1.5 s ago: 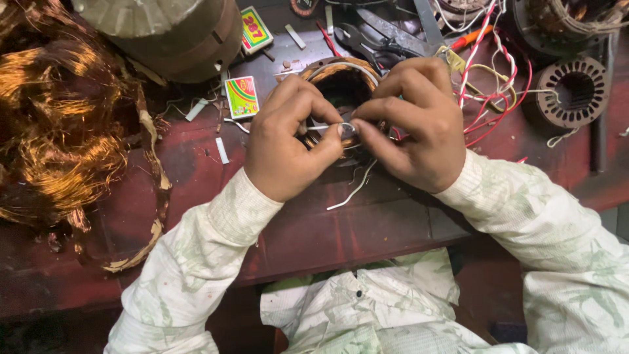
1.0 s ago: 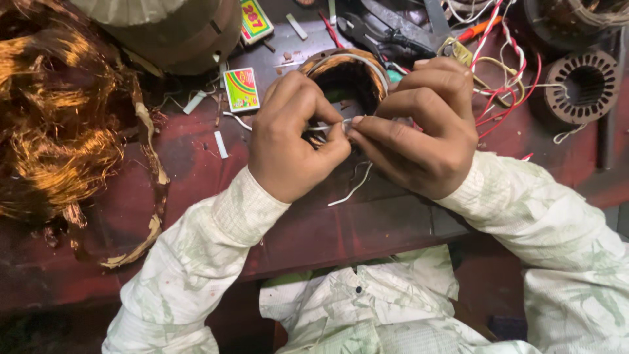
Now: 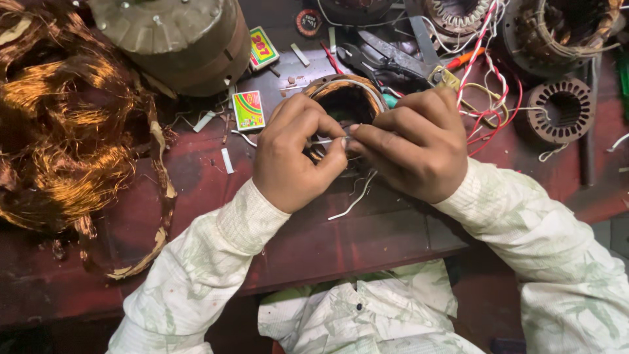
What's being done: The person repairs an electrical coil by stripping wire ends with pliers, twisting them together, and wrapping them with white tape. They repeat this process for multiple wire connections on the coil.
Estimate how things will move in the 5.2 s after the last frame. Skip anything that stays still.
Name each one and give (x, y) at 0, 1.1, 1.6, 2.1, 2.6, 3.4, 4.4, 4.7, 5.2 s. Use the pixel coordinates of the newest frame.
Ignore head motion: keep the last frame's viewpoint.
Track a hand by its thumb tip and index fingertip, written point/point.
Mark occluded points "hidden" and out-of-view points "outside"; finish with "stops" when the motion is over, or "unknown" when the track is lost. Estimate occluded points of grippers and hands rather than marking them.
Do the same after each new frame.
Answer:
white lead wire: (317, 142) (318, 143) (316, 147) (317, 147) (314, 147) (313, 146) (311, 154) (314, 157) (316, 154)
right hand: (359, 144)/(357, 128) (356, 142)/(364, 132) (370, 141)/(357, 129) (356, 142)/(365, 135) (372, 142)/(351, 138) (368, 144)/(343, 145) (351, 144)/(357, 130) (354, 136)/(363, 128) (351, 132)/(363, 135)

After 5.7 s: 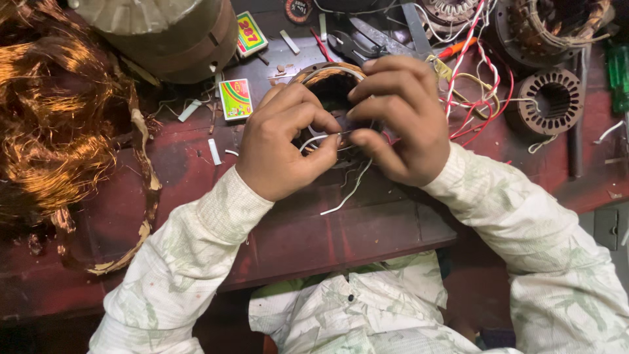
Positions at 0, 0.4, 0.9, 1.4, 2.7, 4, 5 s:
white lead wire: (308, 143) (309, 141) (306, 144) (307, 142) (310, 140) (273, 164) (273, 164)
tangle of red and white wires: (470, 90) (470, 90) (470, 90) (470, 90) (470, 90) (466, 118) (453, 123)
left hand: (332, 138)/(326, 130) (332, 137)/(324, 131) (329, 139)/(314, 132) (328, 139)/(319, 129) (328, 136)/(314, 131) (326, 106)/(308, 95) (312, 111)/(288, 84)
right hand: (350, 133)/(359, 113) (335, 133)/(354, 116) (332, 118)/(346, 113) (333, 127)/(349, 117) (332, 118)/(348, 110) (453, 33)/(454, 30) (442, 47)/(441, 46)

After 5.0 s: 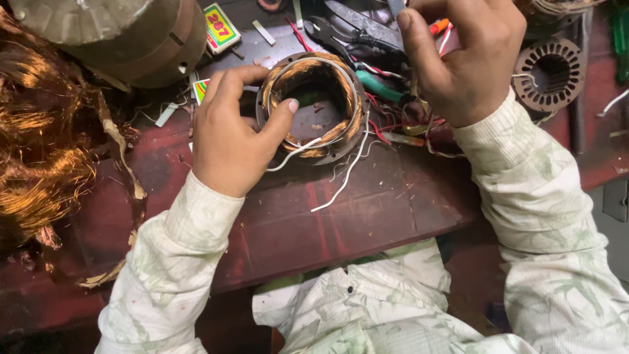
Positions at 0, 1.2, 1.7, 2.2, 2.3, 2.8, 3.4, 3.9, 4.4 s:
copper-wound stator coil: (313, 106) (286, 105) (279, 102) stops
short red wire: hidden hidden hidden hidden hidden (269, 122) (263, 118) (172, 150) (218, 56)
short red wire: hidden hidden hidden hidden hidden (316, 144) (335, 115) (339, 41) (319, 63)
tangle of red and white wires: (430, 108) (465, 62) (485, 61) stops
left hand: (291, 104)/(263, 77) (255, 76)/(239, 59) (232, 64)/(224, 64) (229, 68)/(222, 68) (232, 68)/(223, 72) (297, 129)/(276, 101) (222, 124)/(236, 107) (75, 43)/(76, 17) (217, 67)/(214, 51)
right hand: (422, 23)/(420, 22) (367, 135)/(377, 121) (349, 111)/(361, 95) (397, 63)/(406, 58) (416, 51)/(425, 50) (337, 139)/(352, 129) (366, 102)/(389, 92) (394, 57)/(405, 54) (364, 81)/(378, 72)

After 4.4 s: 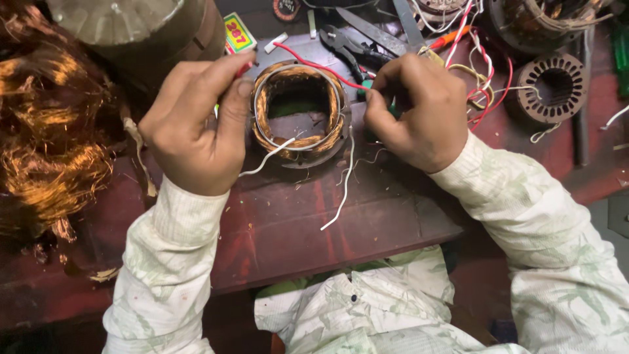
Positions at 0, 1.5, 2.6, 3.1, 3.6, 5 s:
short red wire: (244, 67) (264, 102) (320, 149) (331, 167) (328, 156) (205, 99)
short red wire: (334, 76) (298, 47) stops
green-handled cutting pliers: (356, 61) (448, 48) (360, 124) (363, 131) (360, 124) (400, 121)
left hand: (242, 76)/(240, 61) (257, 102)/(253, 93) (309, 149)/(300, 136) (316, 162)/(309, 150) (318, 149)/(304, 148) (296, 126)/(254, 126)
right hand: (376, 93)/(389, 86) (424, 57)/(428, 31) (347, 142)/(341, 110) (354, 113)/(346, 100) (358, 141)/(359, 108) (381, 148)/(366, 122)

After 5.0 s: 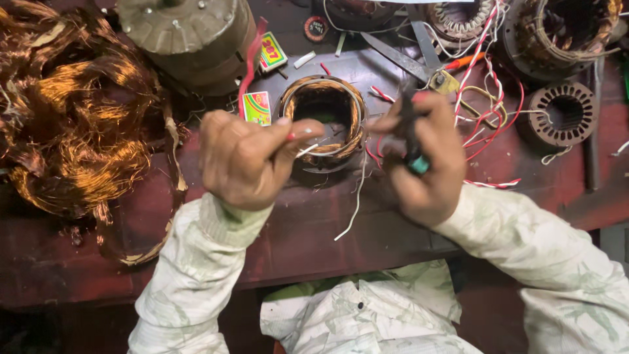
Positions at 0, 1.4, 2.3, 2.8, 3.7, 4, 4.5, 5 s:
short red wire: (244, 98) (308, 124) (320, 132) (283, 88) (335, 200) (320, 183) stops
green-handled cutting pliers: (413, 128) (383, 97) stops
matchbox with green and red arcs: (257, 108) (257, 108) (257, 108) (257, 108) (257, 108) (257, 108) (266, 108) (275, 92)
left hand: (319, 128)/(284, 124) (301, 133)/(310, 113) (314, 137)/(321, 120) (285, 91)/(281, 70) (330, 205)/(329, 187) (291, 205)/(315, 165) (271, 135)/(270, 89) (287, 123)/(245, 59)
right hand: (394, 154)/(381, 129) (350, 183)/(325, 162) (383, 179)/(362, 174) (486, 73)/(479, 60) (381, 239)/(354, 218) (360, 239)/(342, 227) (378, 201)/(370, 190) (384, 233)/(369, 237)

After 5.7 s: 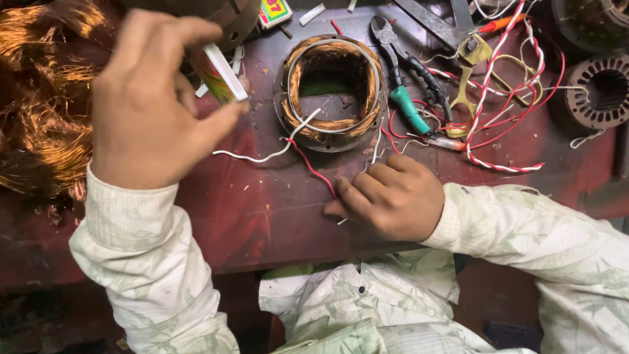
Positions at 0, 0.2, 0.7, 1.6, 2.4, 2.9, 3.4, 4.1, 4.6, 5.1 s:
short red wire: (319, 177) (304, 184) (316, 167) (411, 42) (303, 162) (322, 151) (373, 71) (366, 67) stops
matchbox with green and red arcs: (220, 75) (231, 87) (239, 92) stops
left hand: (233, 104)/(210, 41) (249, 116)/(234, 60) (311, 172)/(326, 136) (375, 57)/(399, 36) (382, 79)/(407, 59) (392, 81)/(417, 61) (391, 76)/(399, 63) (392, 77)/(387, 69) (392, 74)/(384, 64) (393, 73)/(385, 63)
right hand: (334, 208)/(346, 182) (339, 207)/(344, 188) (360, 201)/(369, 194) (404, 105)/(407, 113) (427, 92)/(418, 70) (437, 84)/(438, 72) (432, 67)/(435, 59) (422, 78)/(427, 69) (422, 71)/(430, 68) (416, 76)/(425, 74)

